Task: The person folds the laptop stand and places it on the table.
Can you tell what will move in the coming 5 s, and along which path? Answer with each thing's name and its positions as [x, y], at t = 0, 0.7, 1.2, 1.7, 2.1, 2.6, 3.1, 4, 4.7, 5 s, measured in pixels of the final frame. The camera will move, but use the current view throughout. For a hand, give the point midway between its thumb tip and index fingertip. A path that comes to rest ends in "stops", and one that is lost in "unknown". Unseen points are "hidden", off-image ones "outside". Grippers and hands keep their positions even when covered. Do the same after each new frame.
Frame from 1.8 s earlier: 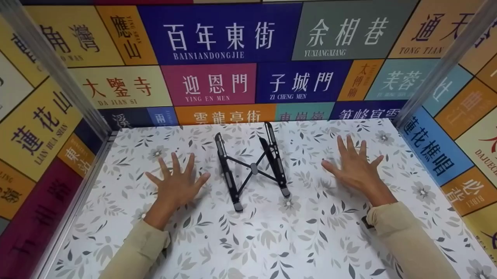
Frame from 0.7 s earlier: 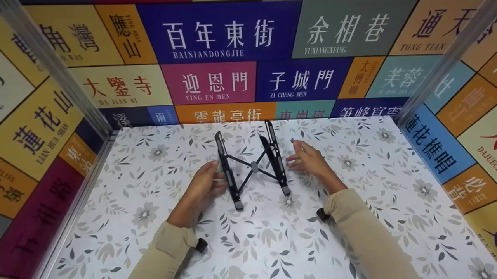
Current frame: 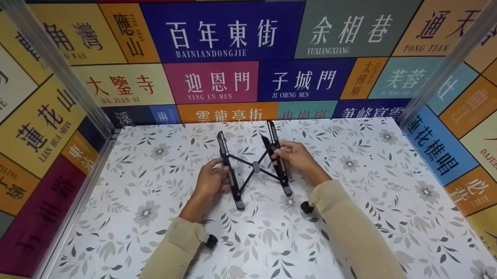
black folding laptop stand: [256, 167] [263, 170] [273, 173] [274, 173] [274, 173] [274, 173] [273, 171] [269, 166] stops
left hand: [234, 160] [242, 159] [252, 160] [252, 159] [251, 167] [252, 169] [253, 168] [265, 166] [270, 170] [273, 175]
right hand: [279, 145] [290, 153] [300, 156] [301, 157] [307, 161] [304, 164] [301, 164] [283, 164] [279, 164] [279, 145]

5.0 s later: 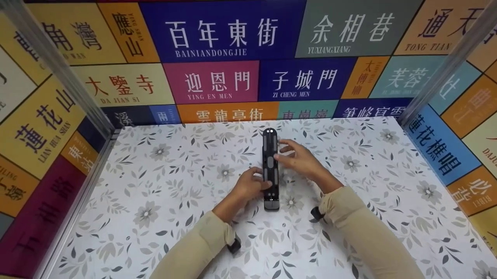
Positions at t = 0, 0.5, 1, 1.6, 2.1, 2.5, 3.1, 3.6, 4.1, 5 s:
left hand: [274, 175] [279, 175] [279, 176] [274, 179] [266, 178] [265, 178] [252, 194] [254, 196] [250, 193] [238, 174]
right hand: [280, 145] [272, 124] [271, 128] [276, 128] [282, 132] [281, 132] [280, 152] [282, 161] [282, 161] [292, 165]

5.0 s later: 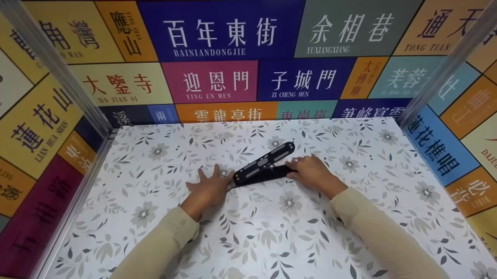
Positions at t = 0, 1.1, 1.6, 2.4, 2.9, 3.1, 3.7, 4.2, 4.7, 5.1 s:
black folding laptop stand: [262, 167] [263, 166] [262, 167] [264, 168] [268, 171] [268, 170] [269, 177] stops
left hand: [237, 174] [236, 171] [254, 171] [253, 168] [257, 163] [258, 161] [264, 159] [265, 159] [251, 159] [249, 170]
right hand: [291, 165] [294, 163] [294, 166] [296, 175] [295, 187] [293, 187] [279, 201] [275, 200] [288, 168] [291, 164]

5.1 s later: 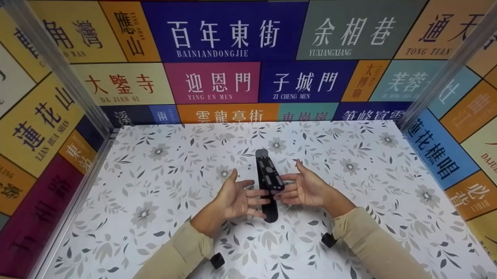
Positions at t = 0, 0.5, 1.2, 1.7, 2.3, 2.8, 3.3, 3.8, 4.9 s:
left hand: [250, 171] [256, 172] [257, 162] [268, 161] [268, 174] [269, 182] [272, 196] [272, 195] [278, 193]
right hand: [293, 166] [289, 168] [286, 157] [275, 159] [274, 171] [273, 178] [277, 193] unknown

